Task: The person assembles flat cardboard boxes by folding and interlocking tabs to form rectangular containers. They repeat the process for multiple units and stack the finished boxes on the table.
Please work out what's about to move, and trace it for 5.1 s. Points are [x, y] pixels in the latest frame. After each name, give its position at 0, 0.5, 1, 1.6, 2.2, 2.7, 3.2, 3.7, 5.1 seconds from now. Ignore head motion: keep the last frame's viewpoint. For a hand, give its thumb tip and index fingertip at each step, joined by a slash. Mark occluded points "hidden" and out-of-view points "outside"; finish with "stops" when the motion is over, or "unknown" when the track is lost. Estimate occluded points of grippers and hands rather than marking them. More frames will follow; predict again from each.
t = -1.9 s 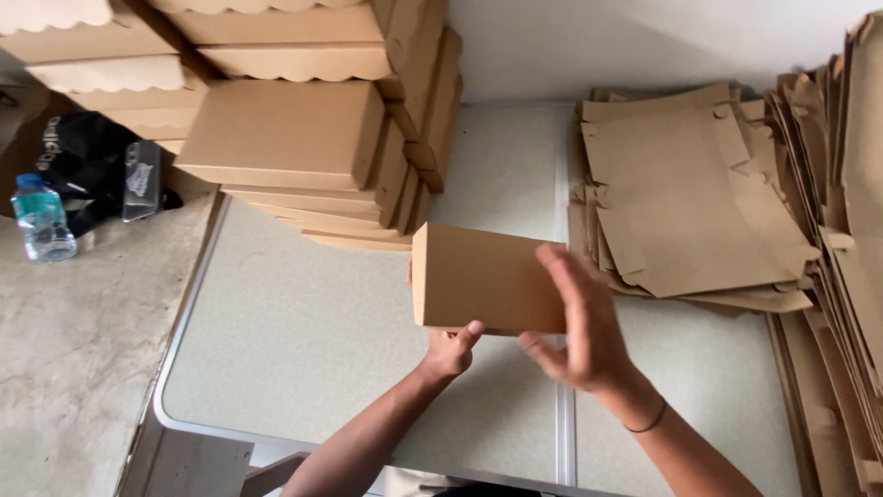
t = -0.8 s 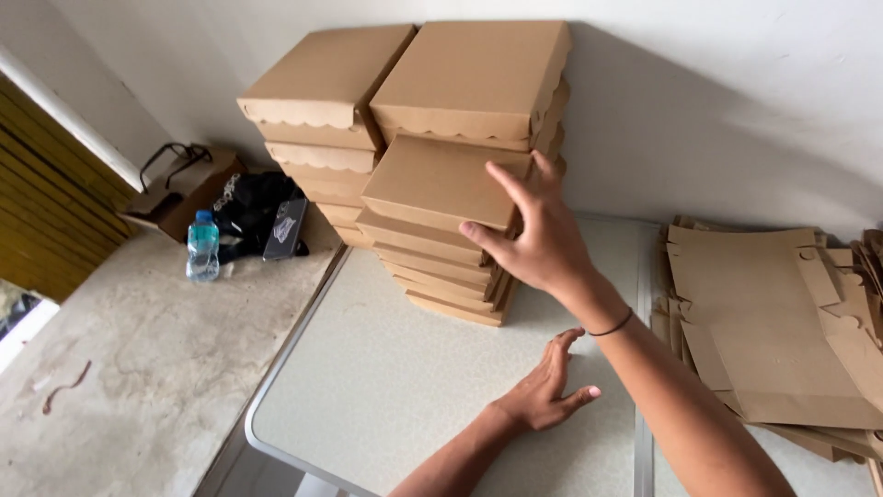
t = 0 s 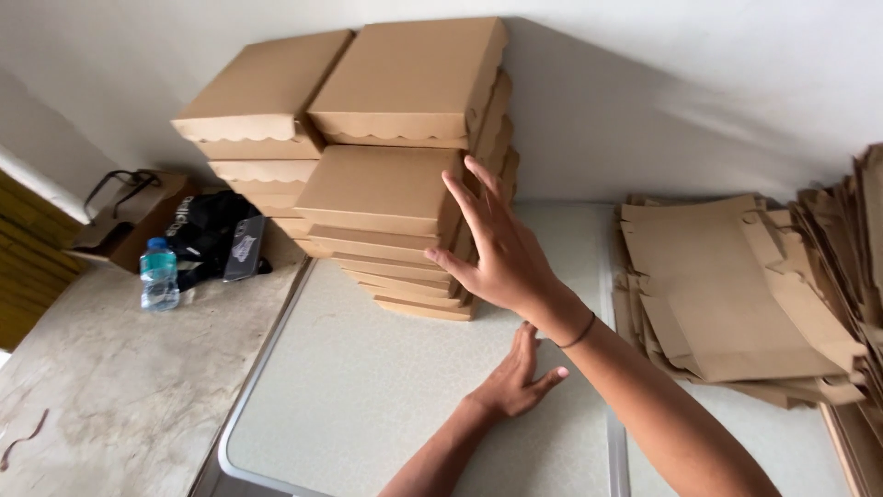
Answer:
foldable brown cardboard box blank: [723, 290] [723, 290] [721, 294] [677, 303] [575, 340] [577, 325] [580, 333] [558, 334] [575, 299]
left hand: [567, 368]/[551, 314] [572, 385]/[557, 332] [563, 389]/[551, 334] [555, 367]/[546, 323] [511, 335]/[500, 295] [514, 340]/[481, 302] [584, 380]/[577, 355] [612, 375]/[597, 370] [597, 371]/[589, 362]
right hand: [428, 252]/[448, 175] [652, 376]/[677, 317] [680, 364]/[682, 352] [674, 364]/[670, 362] [593, 467]/[581, 408] [683, 377]/[686, 367] [658, 377]/[654, 354] [614, 473]/[602, 374] [597, 386]/[594, 390]

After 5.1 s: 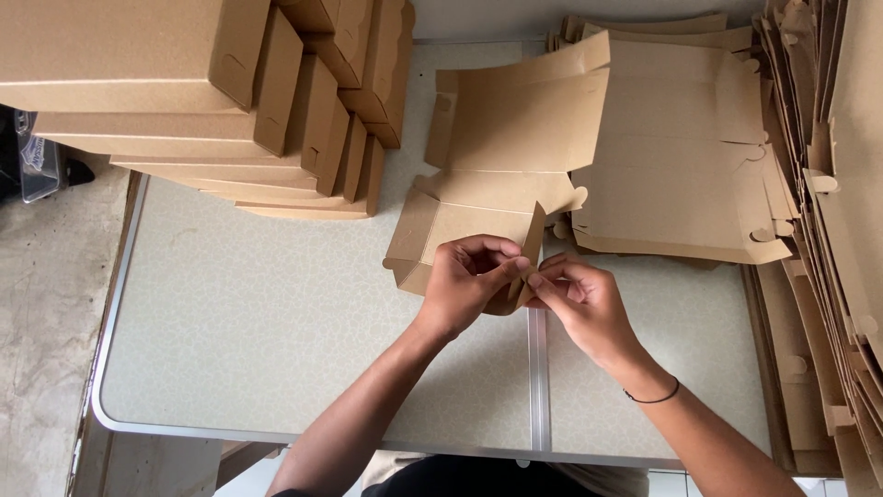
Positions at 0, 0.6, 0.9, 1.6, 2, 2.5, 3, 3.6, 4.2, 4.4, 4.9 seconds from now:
foldable brown cardboard box blank: [501, 182] [507, 180] [508, 183] [516, 193] [519, 193] [477, 201] [477, 202] [478, 204] [476, 202] [471, 203] [481, 232]
left hand: [528, 267]/[519, 256] [518, 258]/[512, 242] [523, 266]/[520, 249] [503, 288]/[523, 259] [519, 284]/[532, 247] [523, 275]/[532, 252] [531, 270]/[536, 246] [530, 268]/[536, 248] [530, 270]/[541, 248] [530, 267]/[540, 251] [547, 273]/[565, 267]
right hand: [528, 282]/[524, 286] [521, 294]/[529, 267] [518, 291]/[523, 277] [556, 242]/[581, 213] [562, 239]/[583, 210] [552, 265]/[551, 247] [541, 252]/[548, 234] [547, 249]/[558, 224] [552, 244]/[549, 224] [548, 248]/[546, 235] [549, 255]/[553, 216]

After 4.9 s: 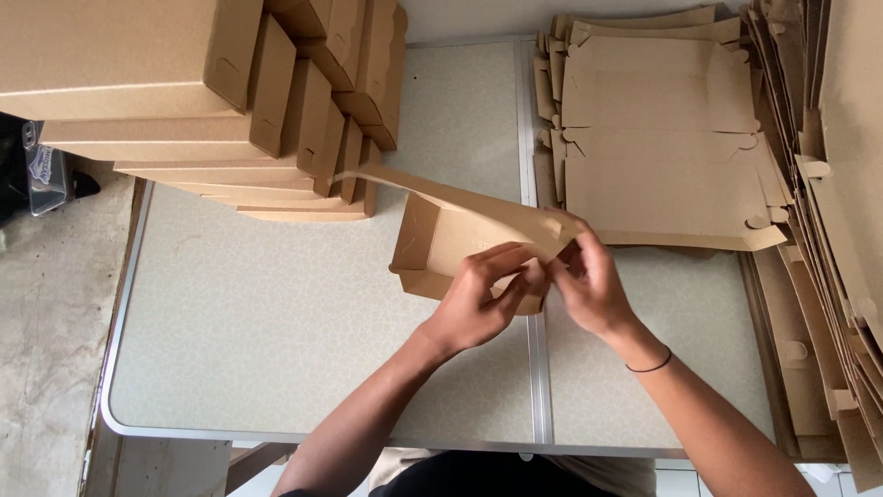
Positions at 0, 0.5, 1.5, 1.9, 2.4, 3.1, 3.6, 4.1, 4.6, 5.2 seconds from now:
foldable brown cardboard box blank: [472, 232] [581, 191] [488, 220] [490, 214] [488, 217] [483, 221] [478, 213] [483, 218] [482, 214] [478, 212]
left hand: [536, 270]/[553, 264] [513, 288]/[515, 271] [522, 263]/[523, 255] [525, 261]/[528, 252] [515, 258]/[519, 254] [519, 260]/[527, 254] [492, 242]/[491, 231] [517, 254]/[511, 248] [516, 254]/[509, 257] [518, 252]/[508, 260]
right hand: [540, 253]/[543, 214] [689, 189]/[656, 204] [536, 269]/[557, 215] [540, 266]/[563, 219] [553, 258]/[571, 243] [550, 249]/[562, 241] [517, 295]/[512, 281] [521, 273]/[542, 272] [534, 261]/[552, 272] [536, 257]/[544, 260]

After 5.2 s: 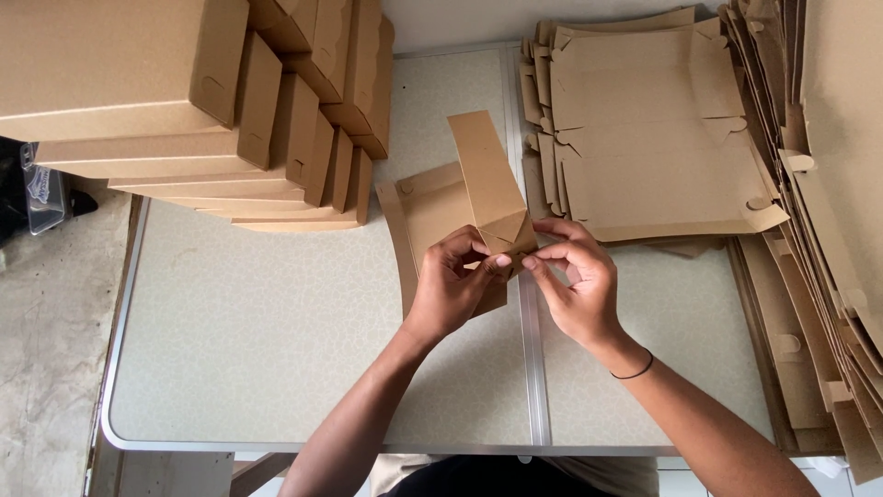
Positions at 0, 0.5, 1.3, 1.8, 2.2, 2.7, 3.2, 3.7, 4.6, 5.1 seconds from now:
foldable brown cardboard box blank: [465, 217] [461, 217] [468, 207] [499, 197] [477, 188] [488, 177] [473, 171] [487, 170] stops
left hand: [506, 255]/[496, 263] [509, 254]/[500, 261] [487, 246]/[481, 250] [484, 280]/[498, 256] [510, 275]/[516, 251] [526, 292]/[522, 261] [514, 249]/[510, 256] [520, 258]/[521, 250] [523, 259]/[525, 251] [522, 258]/[518, 247]
right hand: [524, 258]/[532, 261] [527, 253]/[532, 260] [510, 304]/[506, 258] [549, 247]/[561, 228] [524, 254]/[559, 216] [541, 245]/[560, 226] [517, 265]/[545, 232] [530, 256]/[546, 224] [530, 258]/[545, 230] [524, 257]/[539, 227]

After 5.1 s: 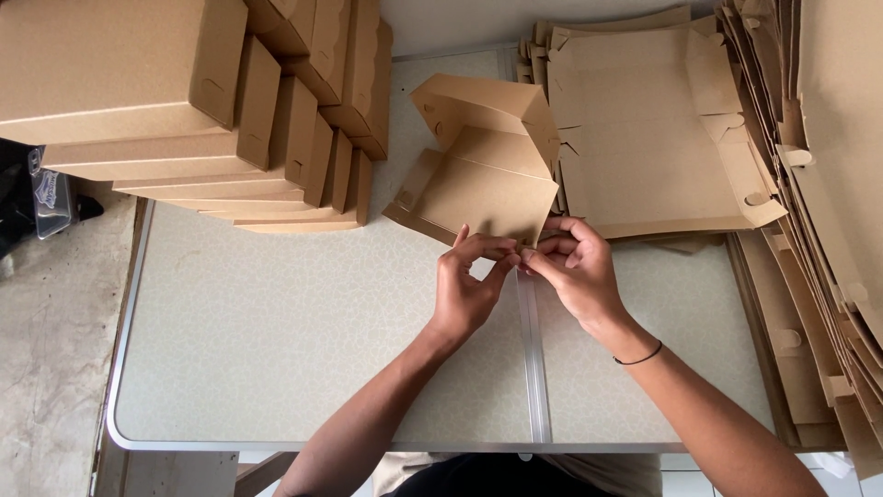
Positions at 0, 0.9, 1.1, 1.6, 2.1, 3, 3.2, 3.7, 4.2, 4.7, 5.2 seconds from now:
foldable brown cardboard box blank: [483, 167] [485, 179] [485, 179] [483, 191] [489, 207] [484, 215] [489, 222] [507, 228] [418, 213] [443, 213] [436, 248]
left hand: [519, 257]/[515, 246] [487, 276]/[507, 259] [490, 274]/[504, 255] [490, 291]/[510, 253] [485, 310]/[505, 267] [476, 312]/[496, 282] [479, 273]/[492, 248] [454, 286]/[455, 282] [449, 232]/[441, 224] [508, 255]/[508, 258] [517, 266]/[513, 275]
right hand: [521, 255]/[536, 226] [504, 286]/[513, 268] [505, 287]/[514, 269] [507, 285]/[503, 274] [500, 322]/[508, 314] [500, 329]/[501, 326] [515, 325]/[503, 319] [558, 299]/[554, 290] [472, 340]/[491, 268] [526, 264]/[530, 262] [529, 263]/[528, 262]

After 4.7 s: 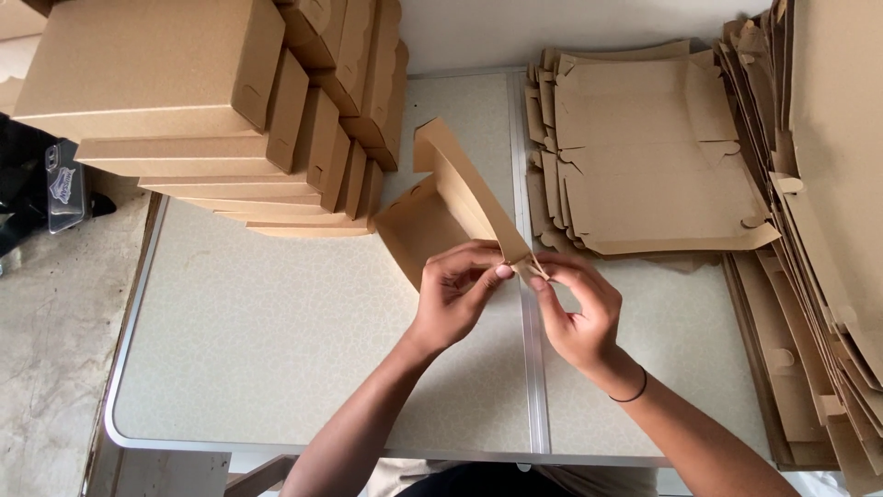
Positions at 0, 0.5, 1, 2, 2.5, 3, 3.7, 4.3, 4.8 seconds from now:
foldable brown cardboard box blank: [455, 221] [446, 255] [444, 259] [438, 273] [440, 278] [455, 293] [466, 287] [528, 287] [491, 283]
left hand: [517, 264]/[516, 267] [524, 275]/[520, 283] [517, 276]/[518, 282] [512, 276]/[513, 284] [511, 286]/[515, 295] [509, 291]/[526, 289] [533, 296]/[539, 286] [508, 291]/[509, 290] [419, 263]/[446, 237]
right hand: [533, 273]/[537, 272] [536, 272]/[535, 272] [532, 276]/[530, 276] [534, 277]/[533, 275] [520, 289]/[530, 291] [532, 283]/[530, 253] [564, 271]/[550, 239] [628, 248]/[619, 216] [571, 266]/[562, 242]

